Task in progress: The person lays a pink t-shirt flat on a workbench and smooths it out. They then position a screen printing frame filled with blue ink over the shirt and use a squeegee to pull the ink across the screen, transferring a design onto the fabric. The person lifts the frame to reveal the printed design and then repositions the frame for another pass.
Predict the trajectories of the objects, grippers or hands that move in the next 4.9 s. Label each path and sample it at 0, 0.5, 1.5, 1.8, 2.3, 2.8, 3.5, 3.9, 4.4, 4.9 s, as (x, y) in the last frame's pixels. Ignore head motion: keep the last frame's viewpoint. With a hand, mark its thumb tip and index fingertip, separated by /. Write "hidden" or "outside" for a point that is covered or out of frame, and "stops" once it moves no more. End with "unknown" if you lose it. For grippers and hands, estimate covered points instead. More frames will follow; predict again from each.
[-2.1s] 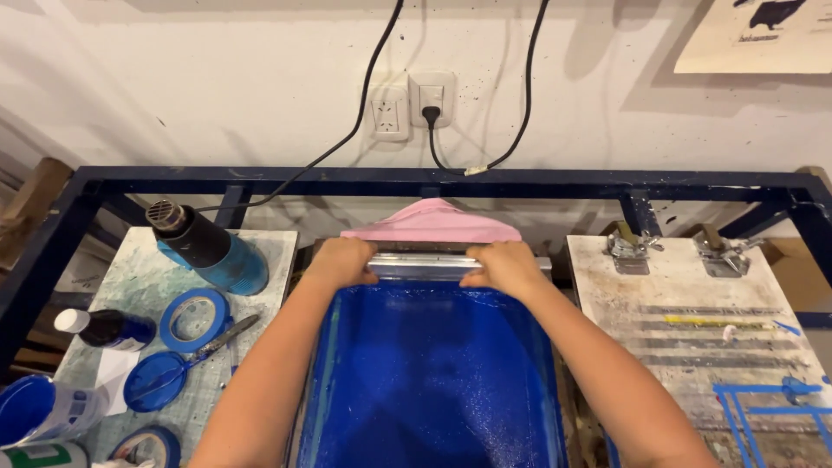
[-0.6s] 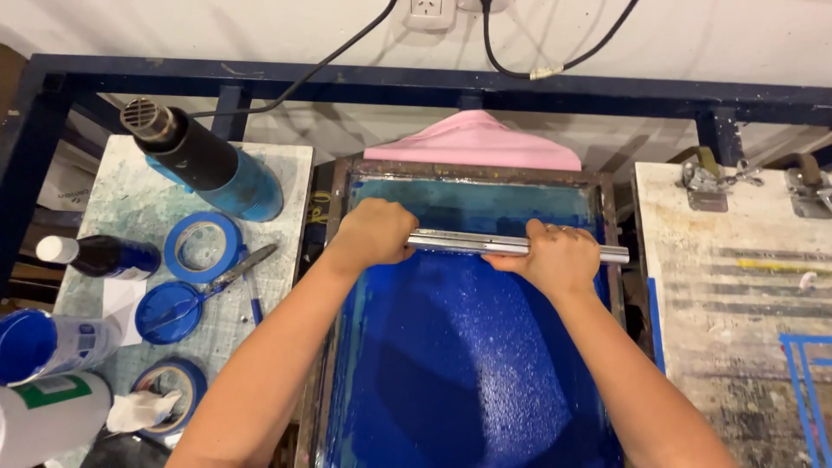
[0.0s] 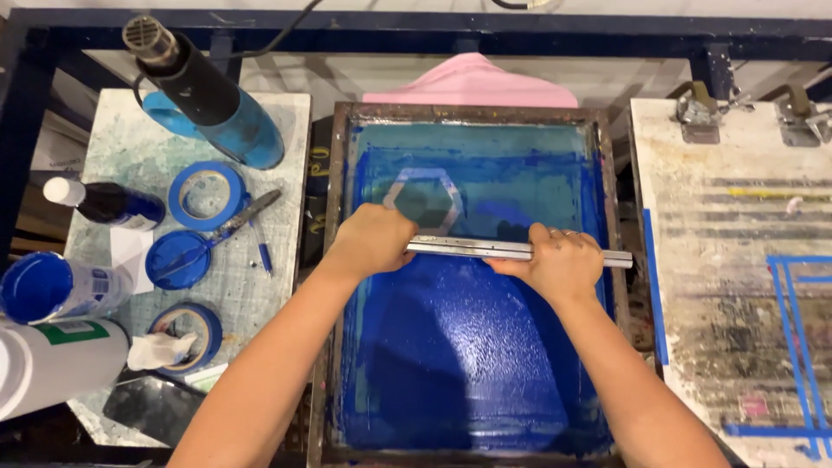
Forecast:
aluminum squeegee: (491, 250) (485, 277) (489, 338) (494, 317) (476, 205) (474, 213) (483, 202) (483, 247) (469, 269) (470, 255)
left hand: (406, 254)/(394, 249) (401, 279)/(391, 272) (406, 344)/(396, 337) (417, 326)/(407, 313) (418, 238)/(395, 213) (405, 205)/(407, 200) (425, 217)/(410, 199) (421, 257)/(405, 243) (404, 279)/(391, 267) (412, 271)/(394, 257)
right hand: (487, 268)/(537, 250) (483, 294)/(534, 280) (490, 356)/(541, 342) (496, 339)/(545, 320) (486, 230)/(525, 204) (495, 224)/(507, 207) (461, 219)/(501, 201) (456, 262)/(500, 242) (443, 283)/(489, 268) (442, 276)/(487, 256)

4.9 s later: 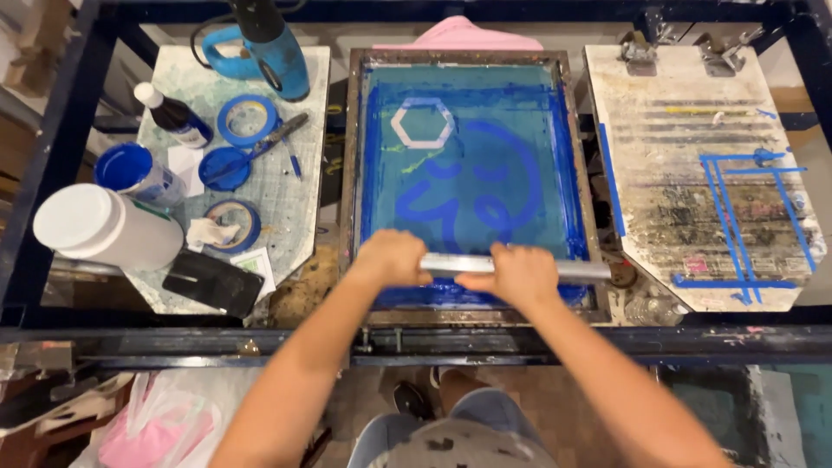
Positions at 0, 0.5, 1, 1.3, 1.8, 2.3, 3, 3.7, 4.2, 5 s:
aluminum squeegee: (486, 266) (463, 163) (464, 190) (462, 162) (462, 194) (462, 208) (464, 223) (460, 129) (458, 132) (473, 258)
left hand: (432, 283)/(414, 271) (413, 181)/(396, 168) (403, 186)/(402, 181) (417, 181)/(399, 169) (409, 204)/(395, 196) (409, 219)/(398, 210) (408, 232)/(395, 222) (418, 150)/(402, 140) (420, 148)/(401, 131) (417, 265)/(408, 257)
right hand: (461, 287)/(502, 267) (440, 182)/(474, 160) (471, 200)/(489, 184) (472, 181)/(506, 167) (468, 212)/(509, 194) (471, 226)/(513, 207) (469, 239)/(512, 224) (471, 149)/(505, 129) (474, 153)/(493, 131) (478, 269)/(508, 255)

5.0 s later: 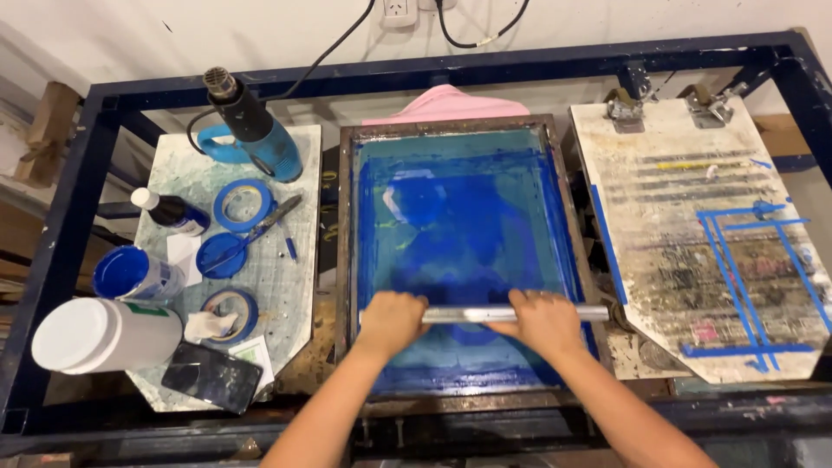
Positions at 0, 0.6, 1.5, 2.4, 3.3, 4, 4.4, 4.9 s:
aluminum squeegee: (484, 315) (463, 248) (471, 347) (451, 182) (453, 230) (461, 249) (444, 226) (532, 169)
left hand: (425, 324)/(415, 316) (410, 267)/(397, 257) (401, 361)/(408, 349) (414, 197)/(400, 184) (410, 238)/(405, 235) (418, 260)/(411, 255) (419, 249)/(407, 221) (287, 234)/(276, 237)
right hand: (489, 326)/(520, 309) (468, 268)/(501, 247) (482, 373)/(513, 344) (446, 196)/(473, 177) (433, 242)/(470, 223) (440, 262)/(477, 244) (426, 243)/(461, 225) (528, 144)/(537, 153)

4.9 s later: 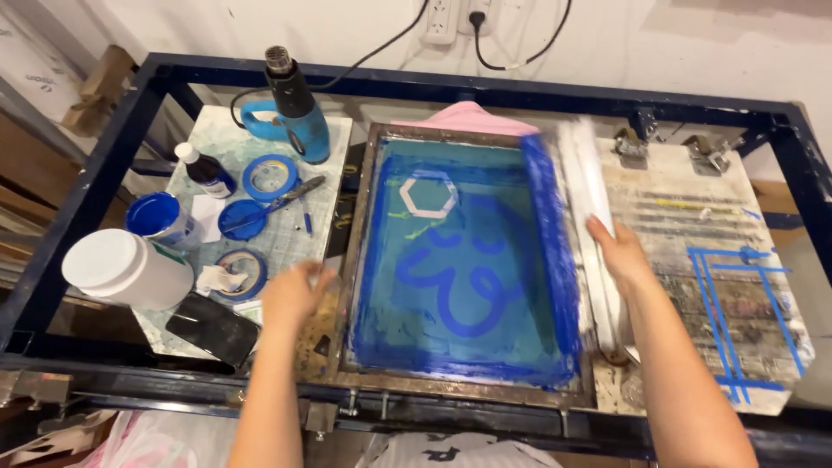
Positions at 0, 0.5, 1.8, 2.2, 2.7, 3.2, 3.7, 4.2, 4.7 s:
aluminum squeegee: (582, 241) (577, 276) (742, 293) (773, 336) (748, 301) (766, 306) (799, 248) (707, 290) (717, 303)
screen printing frame with blue ink: (463, 254) (461, 248) (568, 249) (623, 264) (602, 286) (594, 303) (608, 305) (613, 311) (599, 318)
left hand: (338, 270)/(323, 269) (336, 285)/(339, 311) (392, 276)/(402, 289) (458, 287)/(459, 302) (465, 315)/(466, 347) (458, 332)/(451, 341) (472, 357)/(465, 355) (475, 360)/(470, 362) (465, 362)/(461, 372)
right hand: (584, 217)/(589, 225) (595, 255)/(576, 269) (780, 297)/(731, 281) outside/(789, 270) (787, 295)/(740, 286) (810, 306)/(757, 300) outside/(824, 239) (696, 268)/(705, 274) (723, 272)/(742, 260)

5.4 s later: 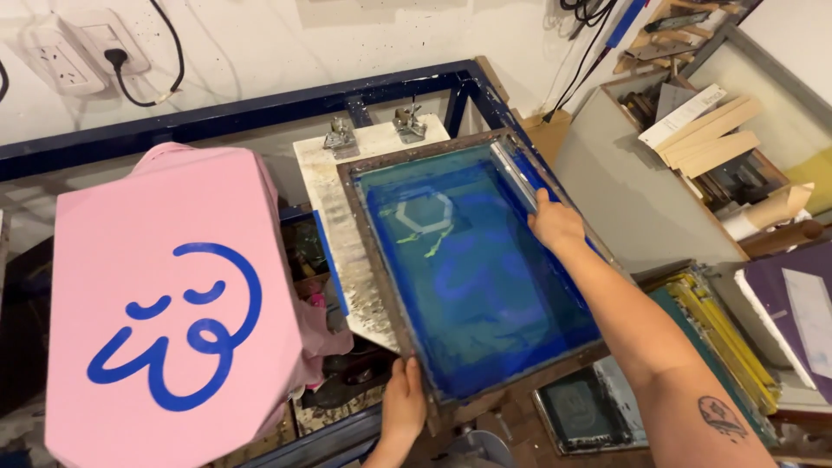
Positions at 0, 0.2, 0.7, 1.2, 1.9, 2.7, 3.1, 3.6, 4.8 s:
aluminum squeegee: (549, 218) (536, 229) (451, 264) (453, 258) (421, 190) (407, 186) (424, 204) (473, 272) (406, 157)
screen printing frame with blue ink: (481, 266) (496, 263) (498, 260) (499, 257) (457, 303) (444, 310) (443, 296) (454, 257) (428, 290)
left hand: (412, 359)/(417, 370) (434, 353)/(438, 368) (436, 354)/(441, 369) (430, 355)/(438, 359) (355, 421)/(365, 419) (342, 436)/(350, 461) (340, 408)/(345, 436) (354, 361)/(362, 363) (340, 403)/(350, 422)
right hand: (530, 215)/(543, 203) (519, 224)/(530, 212) (453, 259)/(453, 247) (443, 250)/(451, 237) (417, 205)/(426, 188) (385, 206)/(411, 192) (402, 224)/(426, 203) (455, 291)/(477, 266) (387, 174)/(396, 151)

